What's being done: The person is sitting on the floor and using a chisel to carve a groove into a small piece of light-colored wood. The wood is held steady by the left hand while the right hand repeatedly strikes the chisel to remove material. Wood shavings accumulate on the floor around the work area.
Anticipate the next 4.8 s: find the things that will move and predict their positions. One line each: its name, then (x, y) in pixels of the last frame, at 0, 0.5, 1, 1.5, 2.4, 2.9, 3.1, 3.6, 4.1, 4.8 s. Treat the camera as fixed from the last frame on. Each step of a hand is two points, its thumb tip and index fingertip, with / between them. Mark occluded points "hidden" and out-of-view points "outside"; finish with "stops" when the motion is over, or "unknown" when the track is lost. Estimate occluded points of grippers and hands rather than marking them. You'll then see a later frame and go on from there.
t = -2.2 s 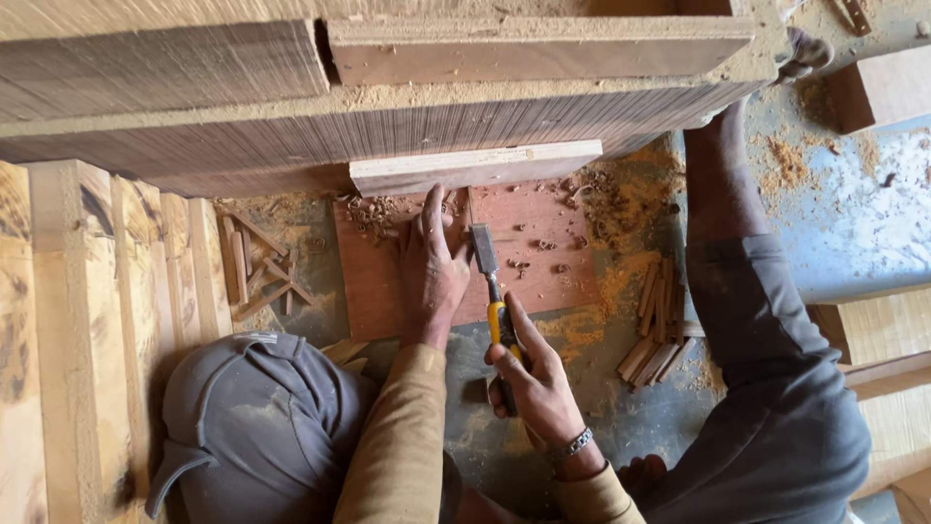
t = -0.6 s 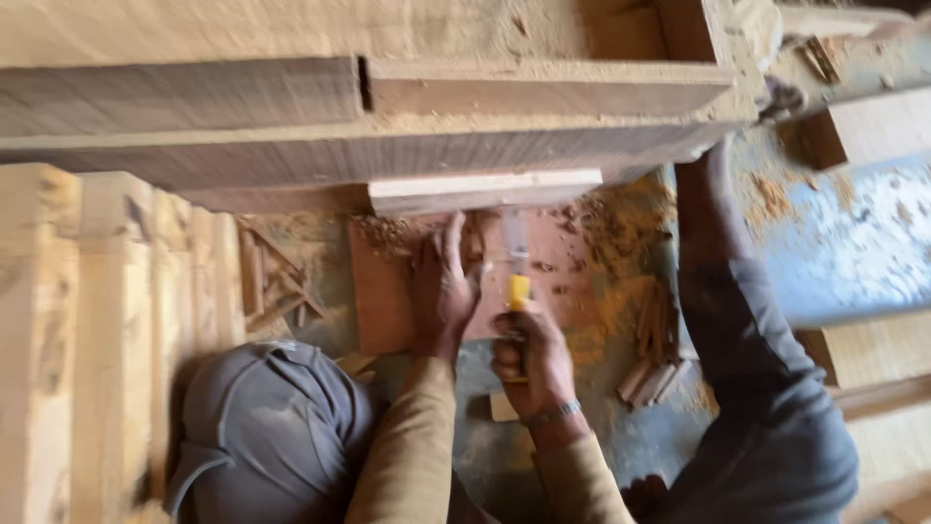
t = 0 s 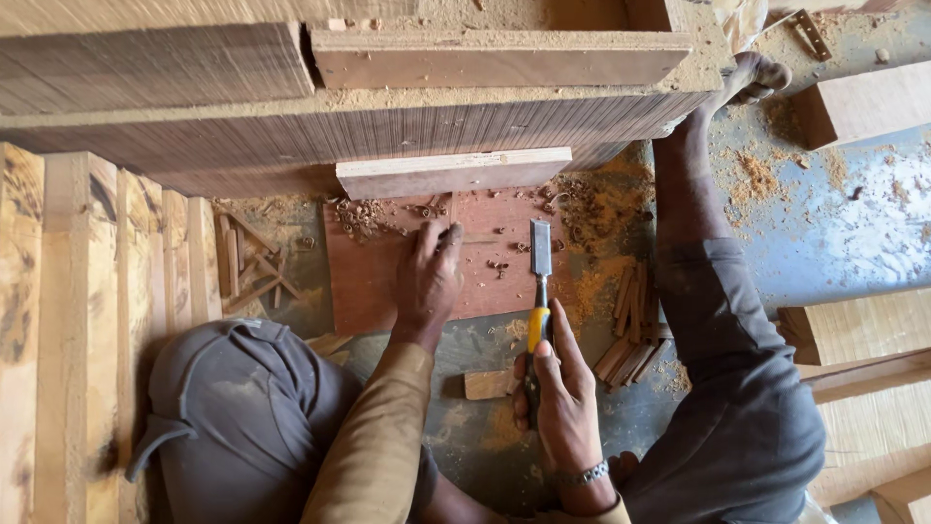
chisel with yellow and black handle: (541, 303) (502, 309) (475, 299) (465, 254) (457, 268) (507, 258) (522, 288) (506, 294) (495, 296) (471, 302)
left hand: (453, 244)/(459, 221) (463, 246)/(438, 207) (455, 240)/(418, 194) (454, 240)/(418, 194) (448, 239)/(413, 192) (456, 242)/(428, 206) (442, 233)/(440, 217) (456, 245)/(457, 233) (454, 242)/(454, 227) (453, 242)/(427, 195)
right hand: (543, 344)/(556, 301) (508, 348)/(520, 307) (480, 335)/(489, 295) (466, 283)/(476, 251) (457, 297)/(467, 257) (507, 292)/(515, 253) (528, 324)/(538, 286) (508, 332)/(521, 291) (503, 332)/(503, 300) (469, 332)/(480, 286)

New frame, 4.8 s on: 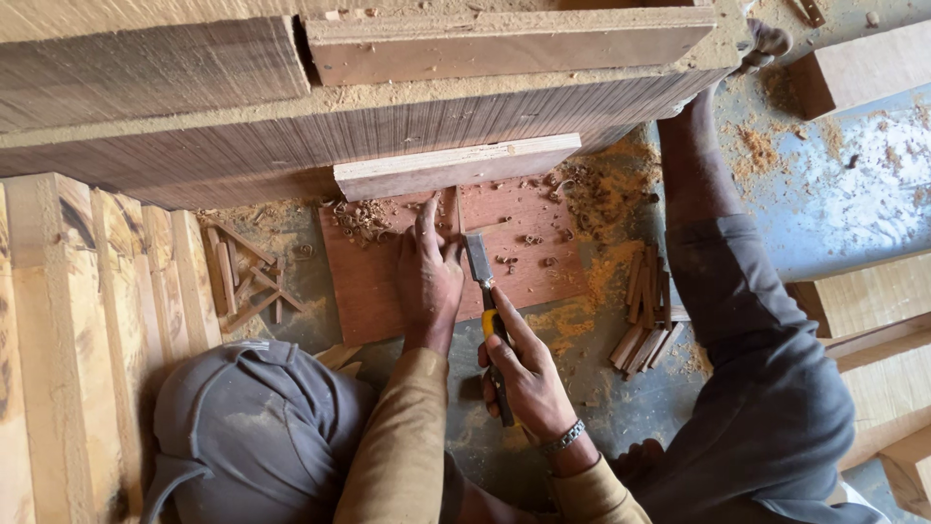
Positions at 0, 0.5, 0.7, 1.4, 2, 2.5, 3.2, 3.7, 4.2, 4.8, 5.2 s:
chisel with yellow and black handle: (489, 307) (479, 301) (474, 298) (476, 273) (473, 256) (499, 253) (522, 293) (488, 272) (477, 267) (474, 273) (467, 266)
left hand: (460, 242)/(431, 195) (458, 241)/(423, 195) (456, 241)/(423, 195) (460, 243)/(422, 199) (459, 239)/(423, 199) (464, 241)/(434, 203) (458, 244)/(465, 229) (462, 239)/(442, 204) (465, 241)/(435, 195) stops
right hand: (491, 340)/(496, 288) (481, 329)/(488, 285) (473, 324)/(482, 279) (473, 288)/(479, 241) (474, 282)/(476, 244) (504, 273)/(501, 239) (525, 319)/(532, 274) (488, 294)/(491, 252) (478, 289)/(480, 243) (473, 296)/(477, 251) (466, 285)/(473, 232)

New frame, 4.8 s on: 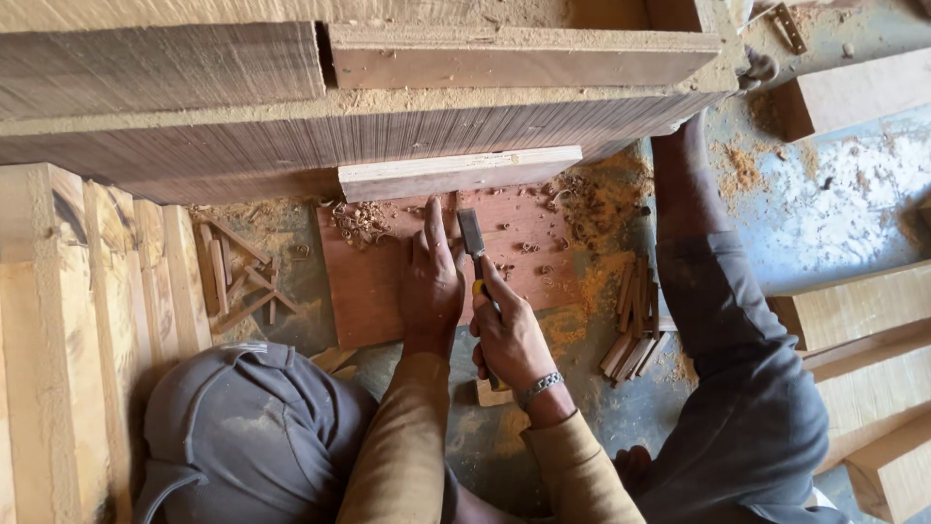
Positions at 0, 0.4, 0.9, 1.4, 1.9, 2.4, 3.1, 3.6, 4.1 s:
chisel with yellow and black handle: (479, 278) (473, 271) (498, 278) (473, 264) (480, 271) (574, 294) (542, 363) (539, 374) (536, 378)
thin wooden peg: (452, 214) (454, 215) (457, 222) (447, 217) (452, 217) (442, 204) (445, 218) (422, 233) (312, 277)
left hand: (464, 242)/(438, 199) (464, 240)/(439, 199) (462, 240)/(441, 201) (461, 240)/(443, 204) (463, 239)/(447, 206) (445, 216)/(446, 209) (447, 214)/(446, 223) (429, 223)/(413, 223) (317, 261)/(306, 252)
right hand: (479, 301)/(482, 256) (472, 290)/(479, 238) (501, 297)/(507, 257) (476, 282)/(475, 242) (481, 293)/(480, 251) (577, 327)/(580, 280) (540, 395)/(546, 337) (537, 410)/(538, 347) (534, 411)/(539, 348)

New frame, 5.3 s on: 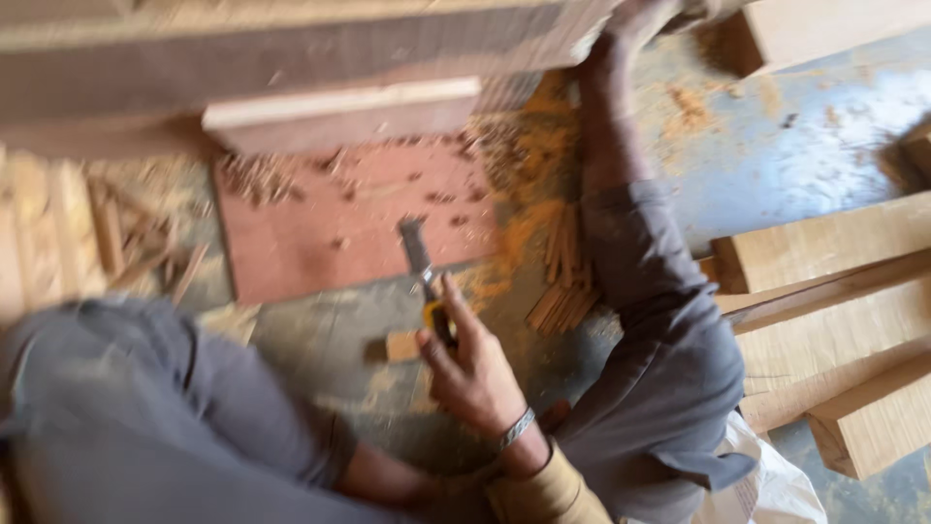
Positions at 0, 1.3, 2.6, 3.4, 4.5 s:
chisel with yellow and black handle: (432, 298) (440, 294) (416, 300) (404, 311) (369, 278)
thin wooden peg: hidden hidden (392, 197) (338, 188) (333, 187)
left hand: (358, 301)/(349, 281) (602, 349)/(587, 318) (375, 221)/(372, 214) (358, 221)/(321, 196) (341, 217)/(301, 184)
right hand: (417, 326)/(443, 266) (424, 329)/(440, 298) (407, 335)/(421, 301) (392, 341)/(415, 303) (364, 302)/(377, 260)

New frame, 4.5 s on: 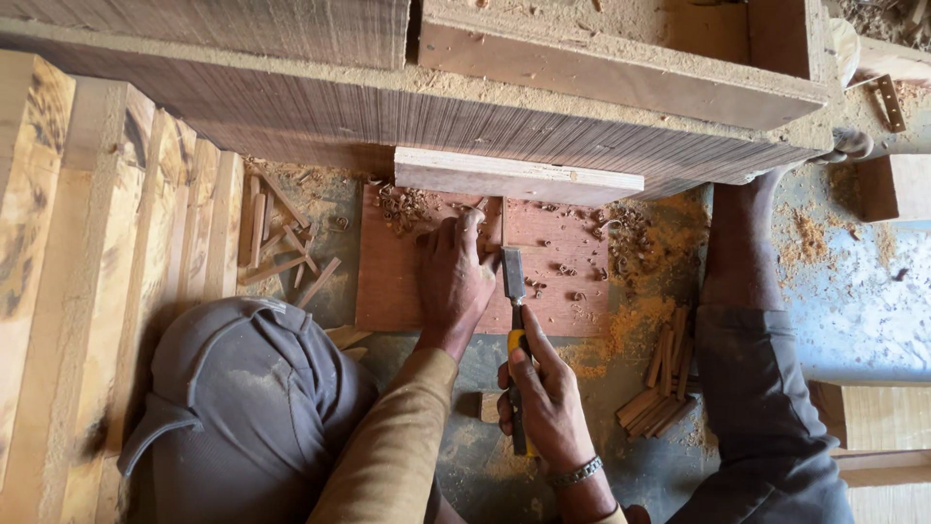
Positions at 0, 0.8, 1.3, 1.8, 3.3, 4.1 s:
chisel with yellow and black handle: (518, 327) (508, 286) (559, 287) (534, 331) (503, 314) (504, 276)
left hand: (495, 253)/(477, 214) (495, 254)/(475, 214) (493, 247)/(491, 231) (508, 264)/(481, 230) (489, 247)/(472, 202) (499, 247)/(473, 211)
right hand: (513, 352)/(525, 309) (505, 304)/(514, 264) (553, 312)/(566, 270) (531, 351)/(551, 299) (498, 319)/(512, 280) (506, 288)/(495, 274)

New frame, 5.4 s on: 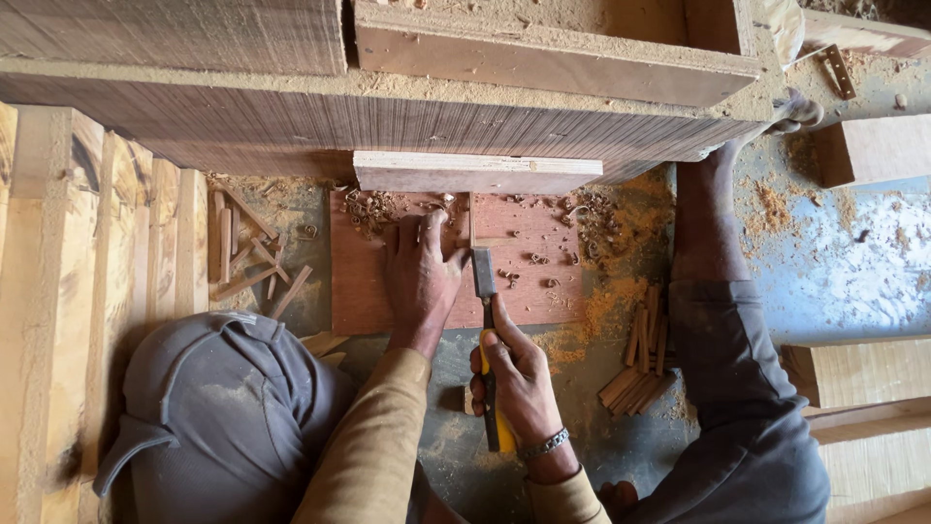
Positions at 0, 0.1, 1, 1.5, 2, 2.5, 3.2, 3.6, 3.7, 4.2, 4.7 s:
chisel with yellow and black handle: (489, 326) (484, 324) (478, 312) (479, 295) (474, 279) (480, 278) (533, 318) (489, 299) (481, 290) (475, 276) (541, 270)
left hand: (467, 250)/(440, 211) (465, 247)/(438, 208) (466, 241)/(434, 206) (468, 239)/(437, 204) (469, 240)/(431, 203) (468, 246)/(430, 203) (469, 241)/(456, 223) (467, 254)/(444, 206) (464, 252)/(438, 196) (468, 245)/(431, 190) (473, 251)/(441, 200)
right hand: (487, 335)/(495, 294) (483, 333)/(493, 293) (472, 314)/(486, 276) (472, 300)/(482, 260) (467, 286)/(473, 250) (476, 280)/(482, 244) (533, 330)/(545, 287) (484, 314)/(493, 269) (475, 301)/(485, 258) (472, 285)/(478, 246) (538, 278)/(533, 249)

